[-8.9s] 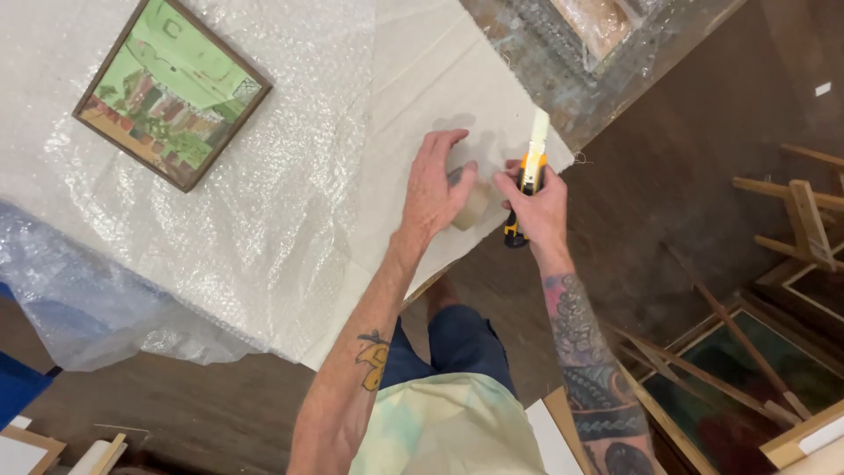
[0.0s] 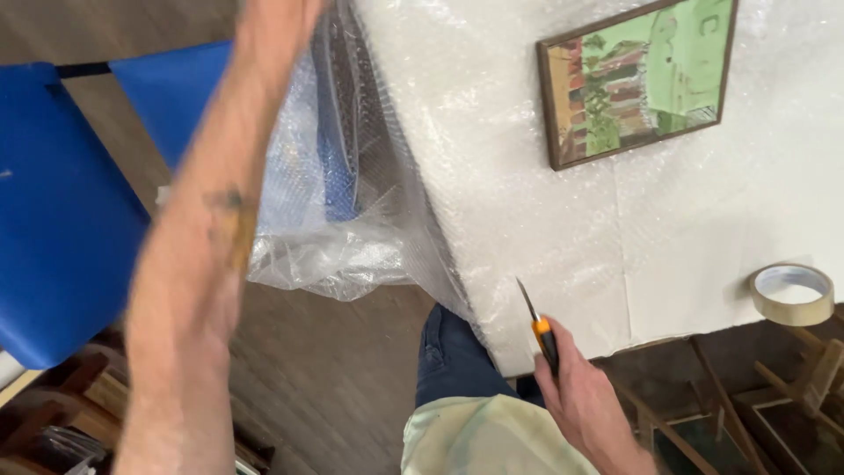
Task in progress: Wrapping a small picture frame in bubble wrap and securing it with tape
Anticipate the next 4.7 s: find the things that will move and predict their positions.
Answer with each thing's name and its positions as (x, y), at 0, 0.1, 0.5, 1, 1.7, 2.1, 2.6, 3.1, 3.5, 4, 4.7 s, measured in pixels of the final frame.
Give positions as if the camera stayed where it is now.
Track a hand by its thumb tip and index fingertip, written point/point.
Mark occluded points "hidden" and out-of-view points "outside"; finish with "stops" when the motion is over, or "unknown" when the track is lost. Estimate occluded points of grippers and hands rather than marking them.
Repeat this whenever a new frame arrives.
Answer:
orange and black utility knife: (545, 340) (538, 324) (496, 262) (475, 234) (437, 168) (521, 369) (542, 371) (475, 273) (475, 276) (570, 427) (493, 343)
right hand: (536, 360)/(540, 319) (526, 341)/(531, 304) (486, 281)/(491, 243) (465, 253)/(474, 211) (436, 193)/(440, 163) (520, 393)/(523, 367) (535, 386)/(536, 351) (472, 289)/(478, 261) (475, 292)/(475, 278) (568, 444)/(566, 412) (490, 363)/(493, 328)

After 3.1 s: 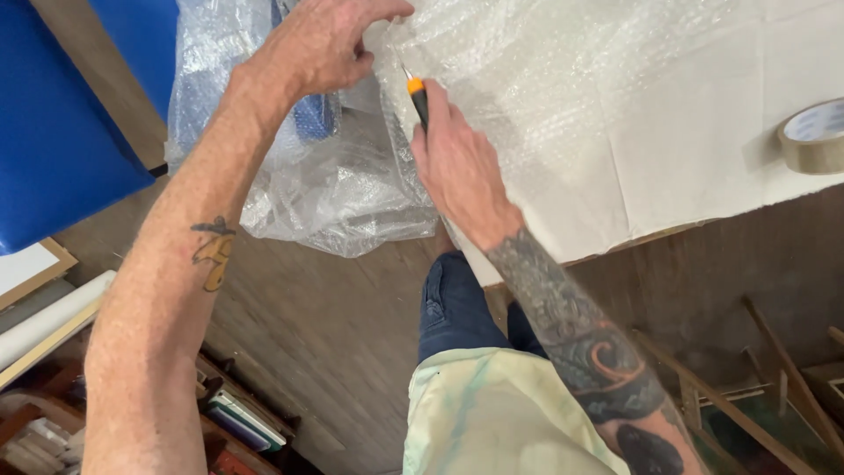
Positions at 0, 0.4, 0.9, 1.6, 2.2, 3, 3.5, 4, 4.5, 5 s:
orange and black utility knife: (421, 103) (433, 128) (565, 323) (462, 214) (496, 300) (495, 282) (496, 269) (476, 252) (540, 333) (614, 186)
left hand: (358, 51)/(402, 12) (356, 46)/(347, 60) (394, 132)/(439, 54) (411, 176)/(472, 136) (409, 174)/(479, 141) (437, 209)/(477, 163) (443, 206)/(488, 165) (440, 216)/(488, 172) (437, 204)/(492, 162) (264, 217)/(299, 161)
right hand: (419, 124)/(422, 87) (435, 148)/(434, 132) (562, 340)/(562, 309) (460, 237)/(462, 198) (501, 319)/(495, 301) (495, 301)/(494, 263) (495, 289)/(497, 249) (480, 271)/(480, 233) (540, 352)/(536, 318) (597, 198)/(630, 173)

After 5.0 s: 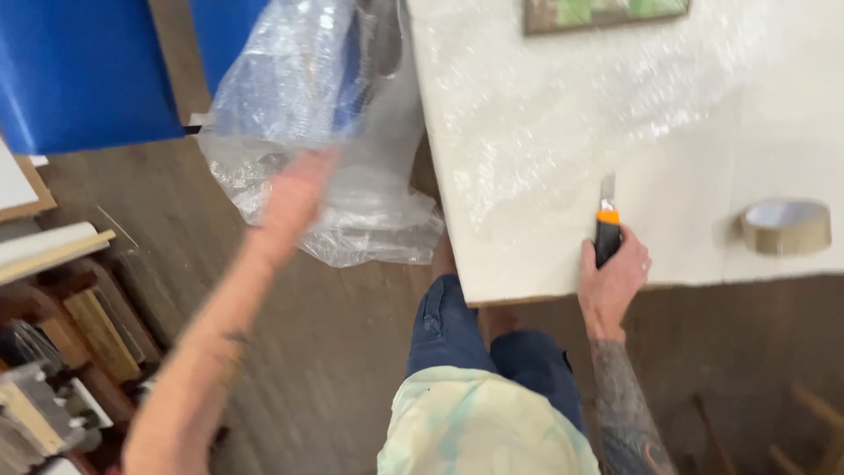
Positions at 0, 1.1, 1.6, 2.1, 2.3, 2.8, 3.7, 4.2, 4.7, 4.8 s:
orange and black utility knife: (607, 237) (626, 242) (655, 222) outside outside outside stops
small framed green picture: (607, 12) (607, 12) (607, 12) (607, 12) (607, 12) outside outside stops
small bubble wrap sheet: (593, 86) (593, 86) (593, 86) (593, 86) (593, 86) (593, 86) (606, 7) outside (595, 53) (592, 55)
large bubble wrap sheet: (316, 139) hidden hidden hidden (265, 113) (304, 82) stops
right hand: (590, 244)/(622, 229) (611, 258)/(647, 244) (638, 233)/(676, 227) outside outside outside unknown

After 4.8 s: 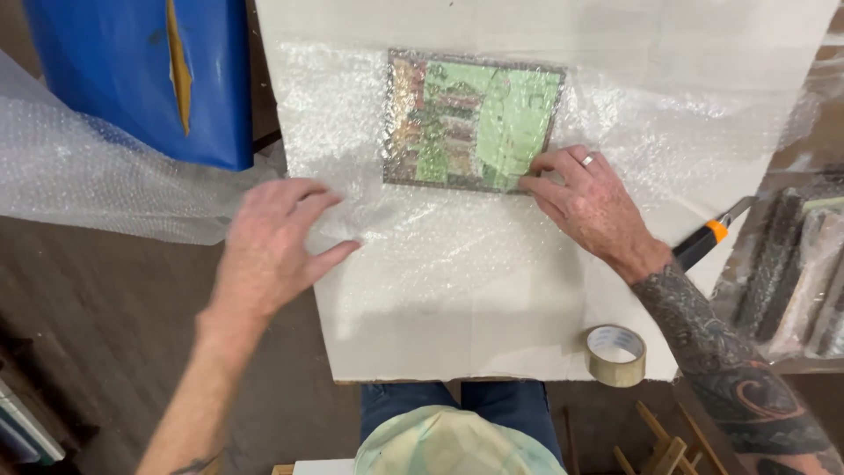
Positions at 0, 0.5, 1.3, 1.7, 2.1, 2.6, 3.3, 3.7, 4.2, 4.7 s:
small framed green picture: (472, 121) (472, 121) (466, 123) (474, 114) (473, 101) (481, 85) (519, 44) (493, 100) (482, 119) (481, 117)
small bubble wrap sheet: (472, 156) (471, 155) (461, 158) (469, 147) (467, 141) (485, 135) (518, 115) (491, 132) (481, 146) (480, 149)
left hand: (354, 244)/(341, 204) (403, 222)/(406, 210) (480, 212)/(460, 189) (448, 191)/(466, 189) (447, 161)/(476, 149) (390, 157)/(353, 108) (403, 37)/outside (394, 129)/(407, 122) (416, 175)/(410, 179) (409, 227)/(412, 209)
right hand: (533, 189)/(527, 183) (523, 208)/(520, 190) (481, 70)/(475, 46) (490, 58)/(473, 45) (468, 172)/(458, 122) (485, 118)/(472, 69) (631, 92)/(630, 34) (574, 162)/(580, 146) (543, 190)/(539, 185) (536, 218)/(524, 208)

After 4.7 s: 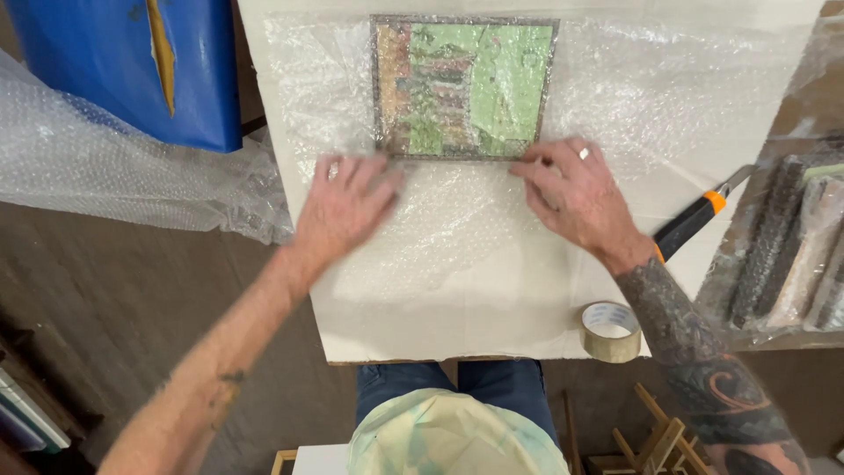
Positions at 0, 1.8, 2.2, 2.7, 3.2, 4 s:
small bubble wrap sheet: (468, 119) (480, 76) (477, 76) (478, 85) (477, 91) (451, 96)
left hand: (397, 202)/(399, 183) outside (434, 46)/outside (406, 65)/outside (416, 64)/outside (584, 308)/(589, 270)
right hand: (526, 191)/(514, 180) (513, 59)/(526, 53) (508, 50)/(526, 33) (516, 34)/(524, 28) (494, 46)/(511, 21) (747, 319)/(752, 302)

